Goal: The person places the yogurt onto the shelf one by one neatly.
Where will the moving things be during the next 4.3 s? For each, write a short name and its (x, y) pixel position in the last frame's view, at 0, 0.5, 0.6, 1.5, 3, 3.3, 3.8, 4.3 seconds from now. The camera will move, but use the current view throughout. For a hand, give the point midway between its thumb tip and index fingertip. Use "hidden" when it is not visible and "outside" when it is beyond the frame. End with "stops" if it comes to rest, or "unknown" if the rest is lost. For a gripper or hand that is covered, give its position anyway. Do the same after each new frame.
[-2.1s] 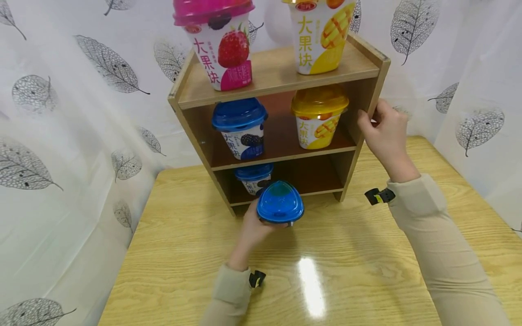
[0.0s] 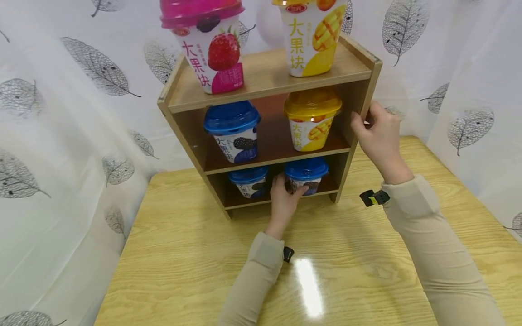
blue-lidded yogurt cup: (250, 182) (250, 182) (250, 182) (242, 182) (242, 172) (245, 172) (251, 175) (249, 181)
left hand: (299, 178) (302, 175) (303, 175) (277, 178) (246, 163) (244, 159) (247, 173) (245, 187)

